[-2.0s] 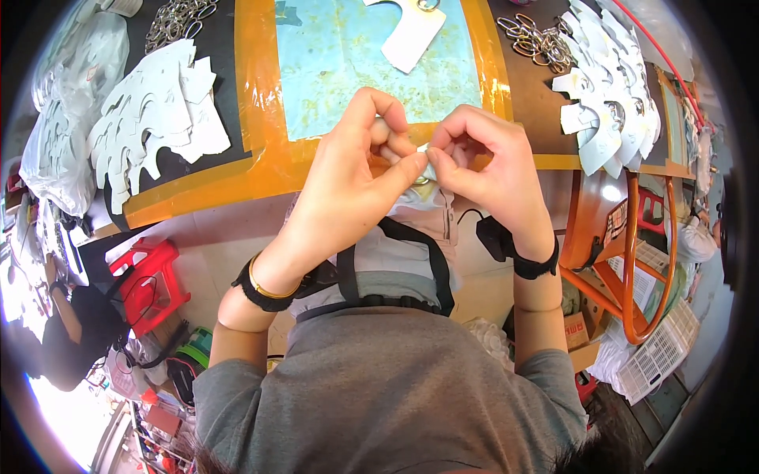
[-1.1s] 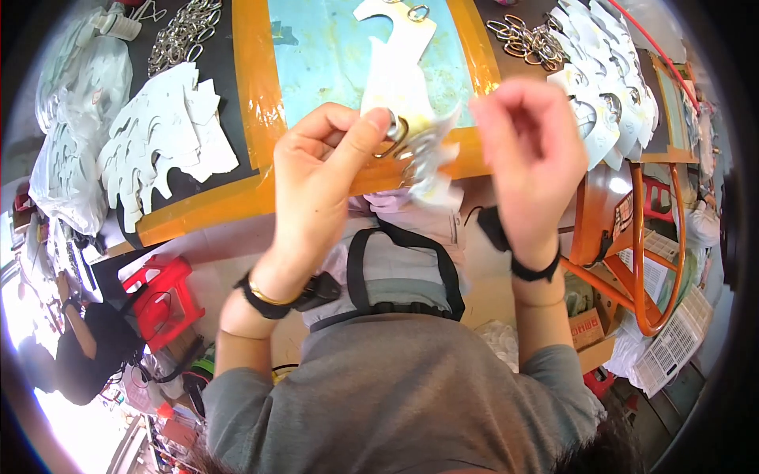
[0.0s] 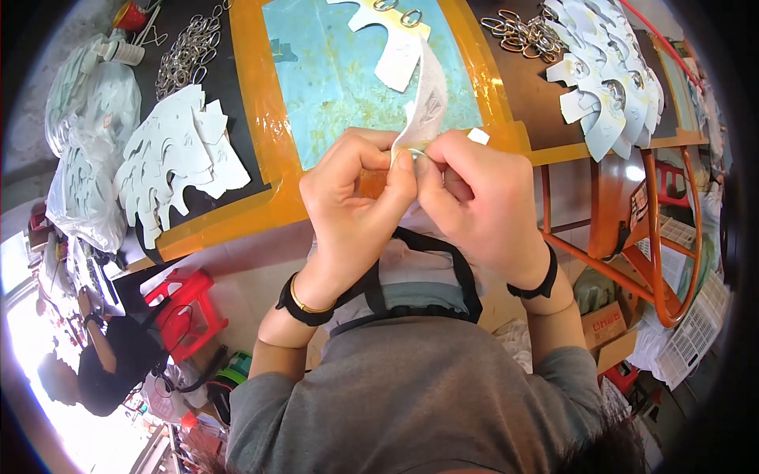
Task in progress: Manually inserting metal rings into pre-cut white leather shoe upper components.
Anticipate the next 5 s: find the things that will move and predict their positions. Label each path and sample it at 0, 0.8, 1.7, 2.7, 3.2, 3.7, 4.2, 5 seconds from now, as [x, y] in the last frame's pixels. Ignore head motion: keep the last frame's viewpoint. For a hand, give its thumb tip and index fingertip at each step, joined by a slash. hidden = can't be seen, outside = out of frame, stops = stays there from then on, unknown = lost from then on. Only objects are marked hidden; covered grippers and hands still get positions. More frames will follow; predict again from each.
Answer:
white leather shoe piece with metal rings: [422, 121] [413, 149] outside outside outside outside outside outside
left hand: [405, 155]/[392, 167] [404, 165]/[391, 169] [302, 9]/outside outside outside outside outside outside
right hand: [421, 172]/[441, 178] [429, 163]/[445, 172] [378, 29]/[418, 29] outside outside outside outside outside

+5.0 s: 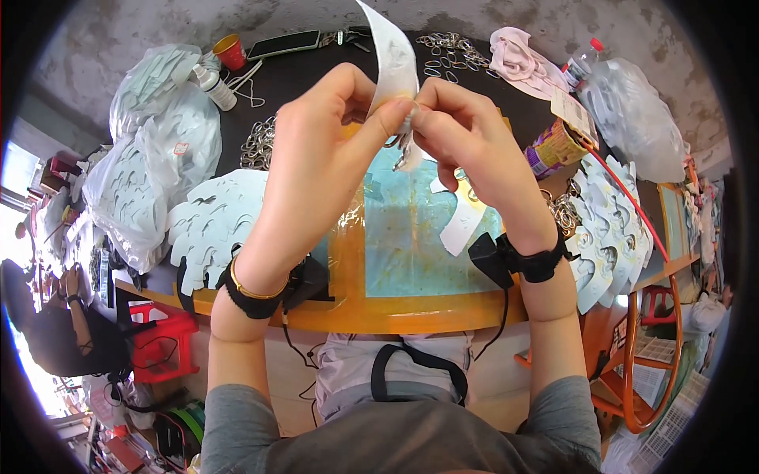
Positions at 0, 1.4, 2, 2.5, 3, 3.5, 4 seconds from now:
white leather shoe piece with metal rings: [401, 92] [419, 127] [424, 127] [414, 111] [428, 107] [438, 113] [431, 113]
left hand: [403, 108]/[383, 119] [414, 110]/[393, 125] [434, 135]/[414, 107] [440, 135]/[412, 96] [438, 119]/[425, 115] [444, 131]/[422, 114] [442, 125]/[435, 113]
right hand: [413, 116]/[419, 139] [433, 145]/[446, 153] [436, 142]/[452, 150] [418, 136]/[434, 121] [441, 86]/[447, 94] [447, 88]/[447, 99] [435, 103]/[452, 104]

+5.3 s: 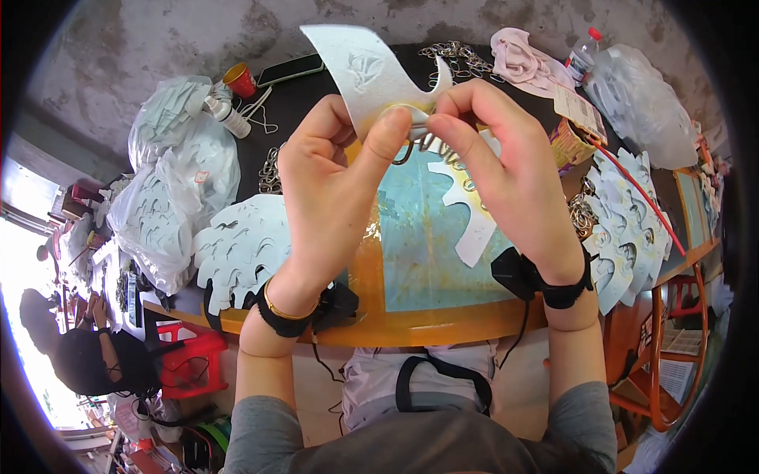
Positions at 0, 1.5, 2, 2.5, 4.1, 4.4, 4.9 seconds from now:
white leather shoe piece with metal rings: [397, 104] [392, 107] [392, 111] [409, 136] [430, 130] [422, 137] [425, 141]
left hand: [403, 112]/[392, 112] [386, 105]/[391, 110] [413, 131]/[403, 106] [421, 166]/[414, 129] [379, 147]/[383, 128] [379, 162]/[384, 148] [376, 151]/[391, 132]
right hand: [440, 122]/[448, 124] [415, 129]/[421, 130] [427, 136]/[440, 132] [436, 179]/[421, 77] [440, 152]/[446, 147] [433, 165]/[443, 156] [443, 167]/[451, 151]

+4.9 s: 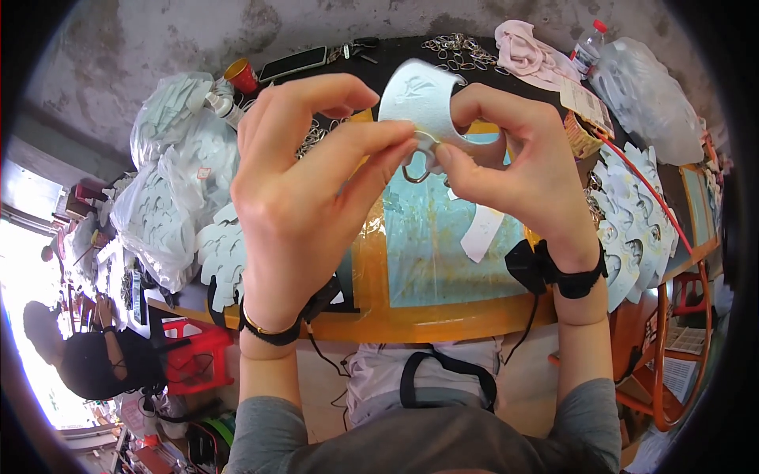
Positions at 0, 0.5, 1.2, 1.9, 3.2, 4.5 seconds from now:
white leather shoe piece with metal rings: [427, 133] [425, 133] [427, 138] [433, 155] [435, 164] [415, 162]
left hand: [377, 143]/[392, 123] [389, 156]/[386, 144] [439, 151]/[427, 133] [425, 121]/[431, 146] [428, 131]/[413, 112] [415, 141]/[408, 135]
right hand: [446, 159]/[454, 143] [449, 173]/[468, 154] [443, 159]/[442, 155] [432, 161]/[411, 149] [449, 89]/[420, 85] [429, 116]/[442, 111]

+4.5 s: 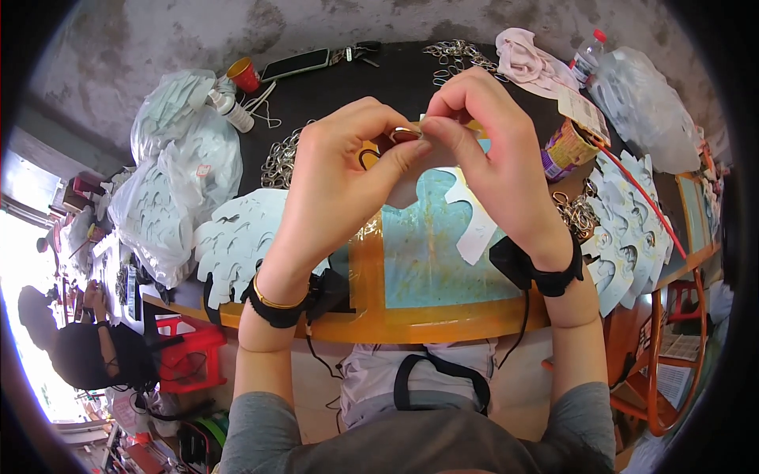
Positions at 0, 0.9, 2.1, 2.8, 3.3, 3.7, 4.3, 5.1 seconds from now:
white leather shoe piece with metal rings: [415, 166] [439, 187] [393, 144] [405, 161] [403, 163] [408, 169] [393, 168] [402, 124]
left hand: [416, 146]/[410, 139] [425, 156]/[405, 99] [427, 148]/[411, 142] [435, 144]/[415, 162] [419, 126]/[425, 149] [435, 142]/[434, 159] [423, 122]/[429, 130] [416, 117]/[417, 108]
right hand: [430, 122]/[443, 117] [436, 120]/[415, 150] [439, 102]/[441, 125] [453, 86]/[433, 147] [467, 71]/[444, 152] [453, 89]/[456, 164] [456, 82]/[448, 150] [436, 121]/[441, 116]

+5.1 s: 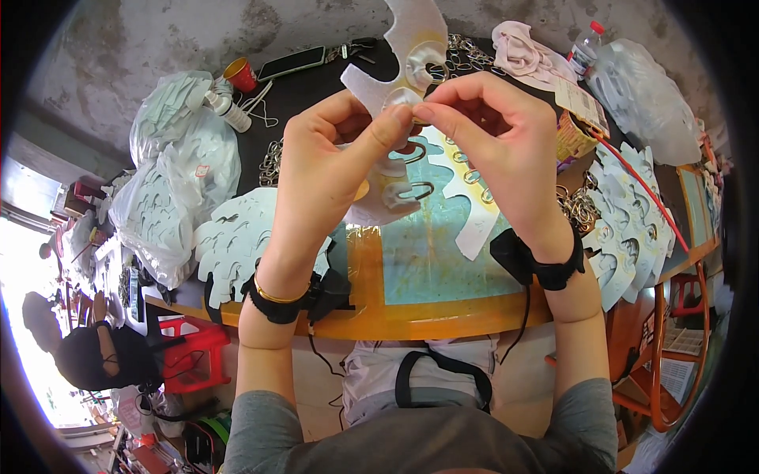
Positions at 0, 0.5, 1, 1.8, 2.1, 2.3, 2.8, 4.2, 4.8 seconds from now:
white leather shoe piece with metal rings: [394, 118] [399, 108] [387, 120] [413, 130] [406, 124] [395, 143] [413, 123] [393, 129] [420, 112]
left hand: [408, 111]/[409, 102] [406, 120]/[407, 111] [396, 110]/[399, 110] [421, 168]/[413, 143] [425, 157]/[373, 130] [413, 162]/[385, 135] [419, 142]/[417, 130] [405, 137]/[395, 114] [421, 145]/[417, 134]
right hand: [428, 114]/[434, 109] [428, 116]/[434, 112] [457, 73]/[470, 53] [433, 139]/[447, 154] [430, 110]/[454, 157] [424, 114]/[448, 161] [439, 99]/[453, 141] [431, 154]/[423, 104] [445, 103]/[432, 108]

